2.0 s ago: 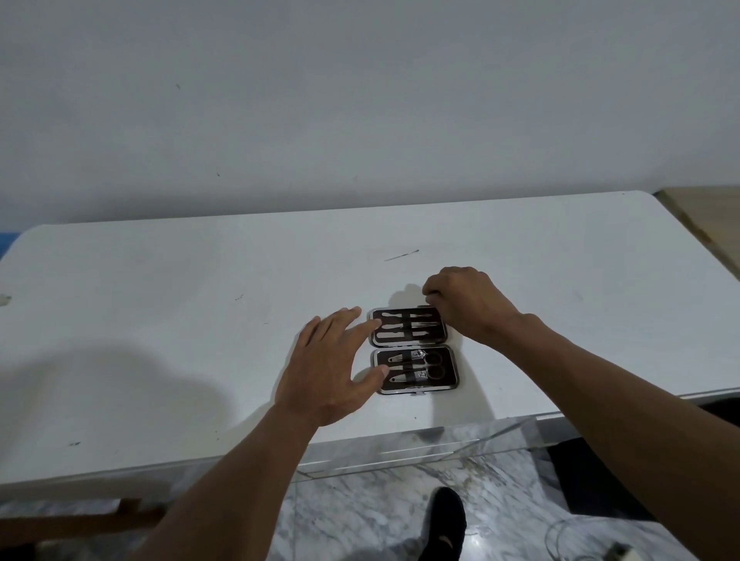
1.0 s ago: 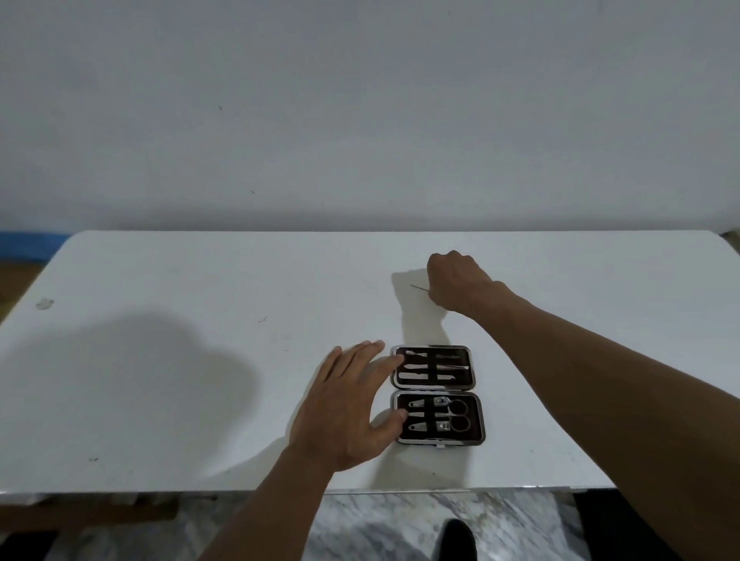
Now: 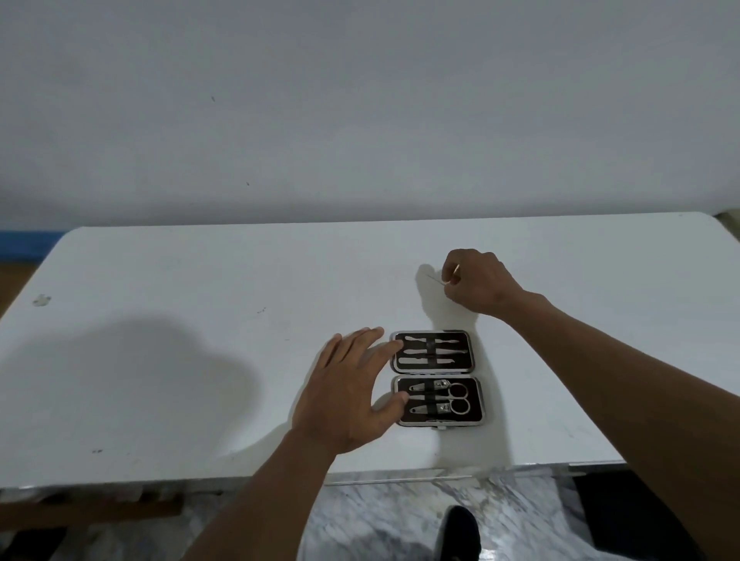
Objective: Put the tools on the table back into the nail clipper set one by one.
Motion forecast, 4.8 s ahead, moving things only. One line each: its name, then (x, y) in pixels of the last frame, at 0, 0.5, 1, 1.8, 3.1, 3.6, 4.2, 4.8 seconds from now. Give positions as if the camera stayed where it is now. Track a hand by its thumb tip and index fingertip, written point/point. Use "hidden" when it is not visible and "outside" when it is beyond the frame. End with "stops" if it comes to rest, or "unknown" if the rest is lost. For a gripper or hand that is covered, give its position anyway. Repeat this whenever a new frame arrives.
thin metal manicure tool: (444, 282) (474, 341) (460, 349) (447, 352) (456, 360) stops
left hand: (403, 391)/(396, 339) (401, 392)/(396, 340) (402, 391)/(397, 340) (402, 390)/(398, 340) (402, 390)/(397, 338) (407, 390)/(390, 340) (386, 379)/(387, 388) (397, 384)/(396, 359)
right hand: (453, 286)/(446, 281) (489, 331)/(472, 335) (482, 337)/(466, 342) (468, 338)/(452, 342) (479, 338)/(470, 328) (481, 405)/(470, 377) (486, 396)/(467, 382) (483, 391)/(464, 356)

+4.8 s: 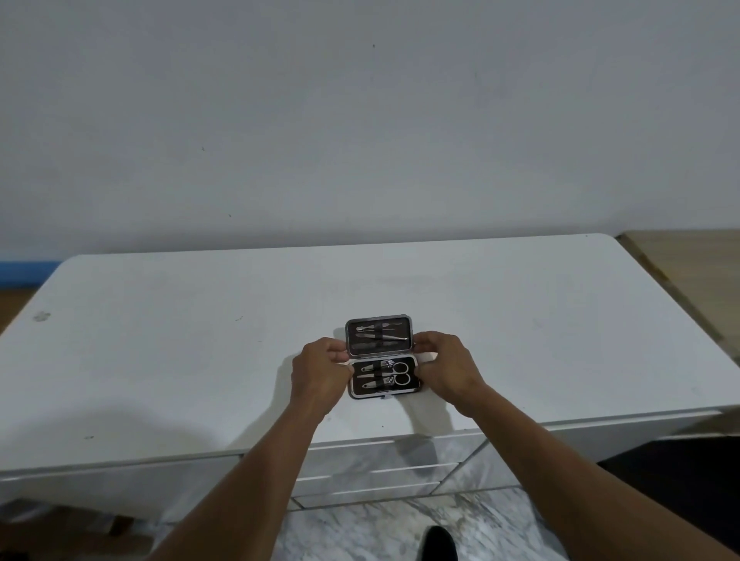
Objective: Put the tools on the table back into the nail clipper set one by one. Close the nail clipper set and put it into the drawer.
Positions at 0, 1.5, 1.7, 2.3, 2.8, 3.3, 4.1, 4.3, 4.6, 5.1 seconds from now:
brown checkered nail clipper case: (382, 356) (385, 375) stops
white drawer: (379, 455) (379, 455) (379, 455) (379, 455) (375, 458) (373, 481) outside outside outside outside
left hand: (351, 370)/(350, 349) (358, 387)/(355, 393) (356, 385)/(357, 385) (352, 412)/(353, 397) (354, 501)/(338, 454) (357, 499)/(334, 458) outside outside outside outside/(314, 493)
right hand: (419, 370)/(406, 344) (411, 385)/(416, 378) (412, 385)/(416, 376) (423, 425)/(423, 393) (399, 488)/(409, 430) (391, 479)/(406, 450) outside outside outside (402, 547)/(420, 510)

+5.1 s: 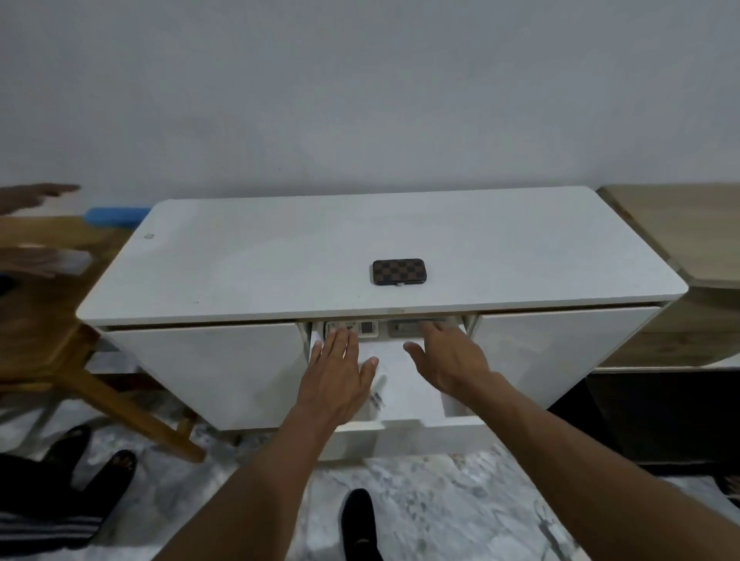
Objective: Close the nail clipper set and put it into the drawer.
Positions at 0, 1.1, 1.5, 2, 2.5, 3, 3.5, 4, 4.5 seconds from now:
brown checkered nail clipper case: (399, 272) (395, 274) (399, 293) (393, 341) (390, 360) (389, 363) (389, 361) (397, 365) (397, 365)
left hand: (371, 354)/(351, 326) (362, 286)/(350, 275) (364, 289)/(351, 272) (362, 296)/(350, 275) (361, 295)/(350, 276) (361, 297)/(349, 278) (360, 298)/(349, 279) (372, 326)/(361, 301) (373, 468)/(357, 432)
right hand: (409, 342)/(421, 333) (387, 285)/(397, 268) (394, 306)/(399, 286) (387, 355)/(392, 328) (389, 371)/(392, 351) (390, 372)/(391, 353) (386, 369)/(390, 343) (399, 362)/(405, 348) (416, 447)/(427, 407)

